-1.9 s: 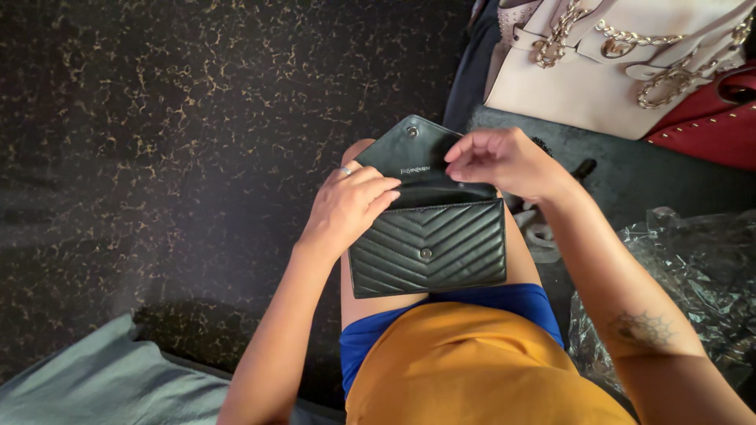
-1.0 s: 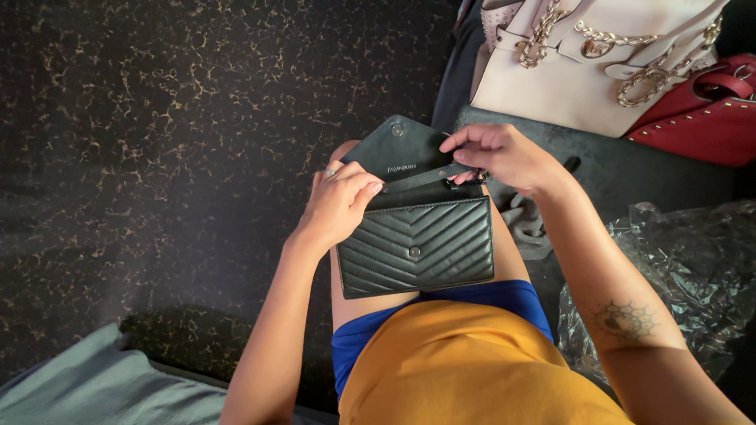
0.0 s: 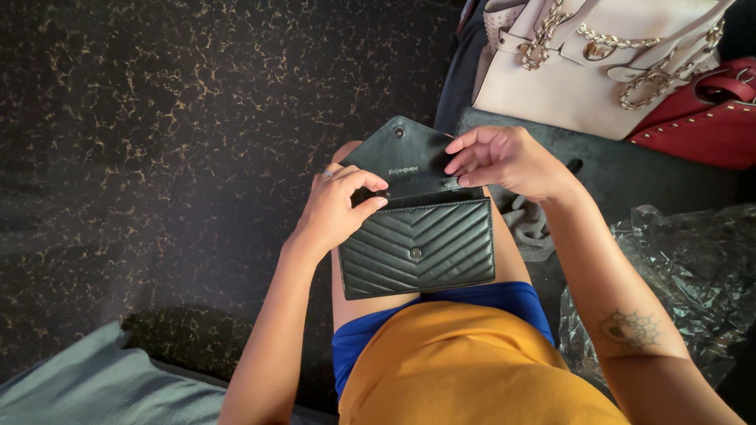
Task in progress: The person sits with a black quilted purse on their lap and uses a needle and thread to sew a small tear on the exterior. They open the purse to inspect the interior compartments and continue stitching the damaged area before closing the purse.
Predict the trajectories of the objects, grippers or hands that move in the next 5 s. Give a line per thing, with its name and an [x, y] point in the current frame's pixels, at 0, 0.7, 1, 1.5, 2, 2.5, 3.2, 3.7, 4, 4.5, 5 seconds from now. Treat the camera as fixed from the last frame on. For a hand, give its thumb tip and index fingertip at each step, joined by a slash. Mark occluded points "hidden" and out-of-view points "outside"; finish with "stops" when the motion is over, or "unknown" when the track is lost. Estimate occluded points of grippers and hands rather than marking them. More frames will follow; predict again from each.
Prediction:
left hand: [383, 202]/[382, 189] [376, 204]/[371, 186] [329, 199]/[322, 188] [344, 194]/[336, 188] [421, 209]/[415, 188] [433, 182]/[422, 191] [445, 194]/[427, 185] [335, 203]/[333, 202] [335, 206]/[336, 204] [332, 207]/[331, 207] [344, 210]/[342, 202]
right hand: [463, 182]/[449, 154] [454, 187]/[441, 163] [441, 200]/[430, 176] [510, 155]/[516, 145] [490, 192]/[485, 182] [494, 195]/[492, 182] [581, 177]/[585, 171] [460, 195]/[457, 183] [388, 208]/[381, 193] [366, 214]/[363, 197] [358, 208]/[356, 201]

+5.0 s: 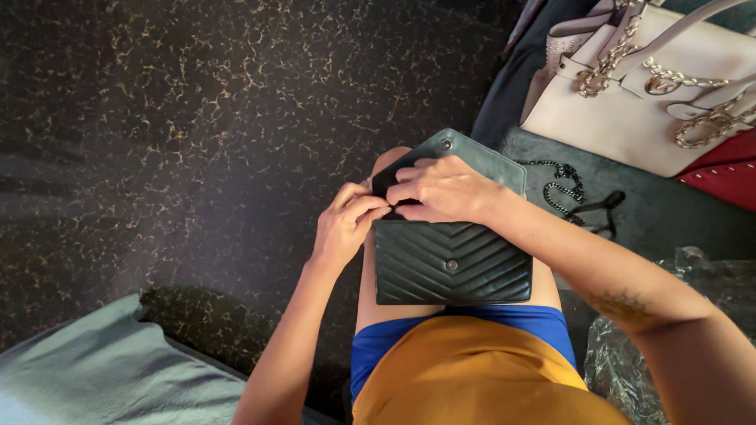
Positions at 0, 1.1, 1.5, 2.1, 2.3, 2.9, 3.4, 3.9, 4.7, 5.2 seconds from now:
left hand: [386, 209]/[385, 201] [386, 210]/[389, 204] [387, 211]/[389, 204] [383, 211]/[391, 203] [388, 213]/[390, 202] [392, 212]/[392, 203] [395, 214]/[393, 209] [398, 210]/[393, 215] [389, 209]/[391, 202] [387, 206]/[387, 198]
right hand: [402, 208]/[400, 202] [403, 212]/[401, 206] [401, 212]/[399, 207] [460, 209]/[460, 196] [463, 212]/[464, 196] [426, 211]/[429, 205] [433, 218]/[417, 211] [437, 220]/[423, 210] [403, 210]/[403, 199] [403, 207]/[400, 200]

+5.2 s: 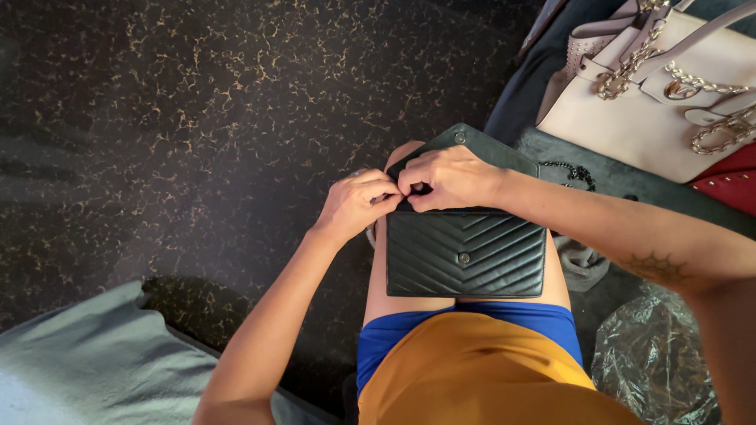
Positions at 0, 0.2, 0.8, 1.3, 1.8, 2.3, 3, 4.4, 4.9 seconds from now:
black quilted purse with chain strap: [463, 223] [464, 224] [468, 222] [468, 237] [465, 223] [472, 221] [478, 208] [457, 214] [455, 215]
left hand: [397, 199]/[397, 191] [396, 200]/[395, 192] [394, 193]/[378, 180] [412, 197]/[386, 182] [382, 190]/[387, 183] [380, 189]/[385, 189] [379, 179]/[387, 174] [372, 192]/[369, 191] [391, 210]/[387, 195]
right hand: [413, 201]/[410, 193] [413, 202]/[410, 194] [463, 190]/[463, 181] [533, 197]/[540, 192] [529, 169]/[537, 168] [548, 170]/[555, 163] [578, 153]/[612, 134] [424, 191]/[413, 174] [421, 198]/[414, 178]

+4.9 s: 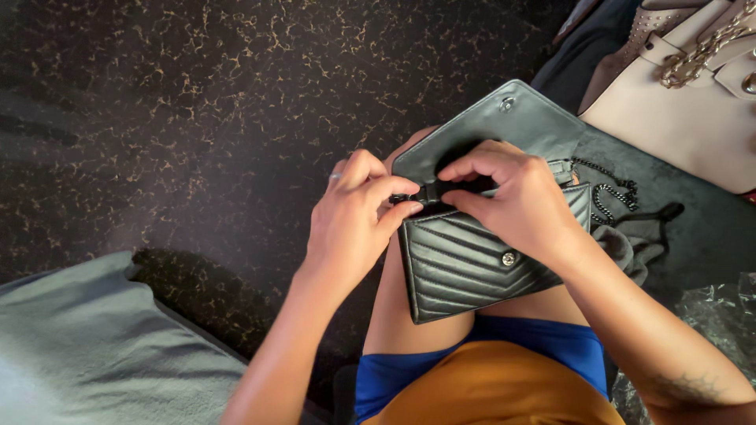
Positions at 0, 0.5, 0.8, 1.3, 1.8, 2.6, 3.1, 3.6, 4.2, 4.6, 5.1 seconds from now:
black quilted purse with chain strap: [490, 222] [493, 223] [498, 225] [498, 223] [493, 223] [496, 221] [526, 178] [523, 222] [512, 282] [510, 287] [515, 231]
left hand: [417, 208]/[414, 191] [418, 214]/[404, 193] [420, 211]/[408, 192] [414, 197]/[409, 198] [407, 206]/[408, 199] [409, 210]/[403, 197] [406, 177]/[408, 158] [420, 192]/[412, 165] [399, 263]/[411, 248] [409, 307]/[416, 303] [430, 218]/[423, 184]
right hand: [452, 198]/[447, 175] [438, 208]/[442, 183] [440, 209]/[434, 191] [440, 203]/[433, 196] [454, 205]/[446, 199] [574, 156]/[574, 143] [662, 128]/[658, 132] [639, 196]/[652, 165] [623, 295]/[634, 295] [611, 349]/[622, 348] [626, 209]/[638, 189]

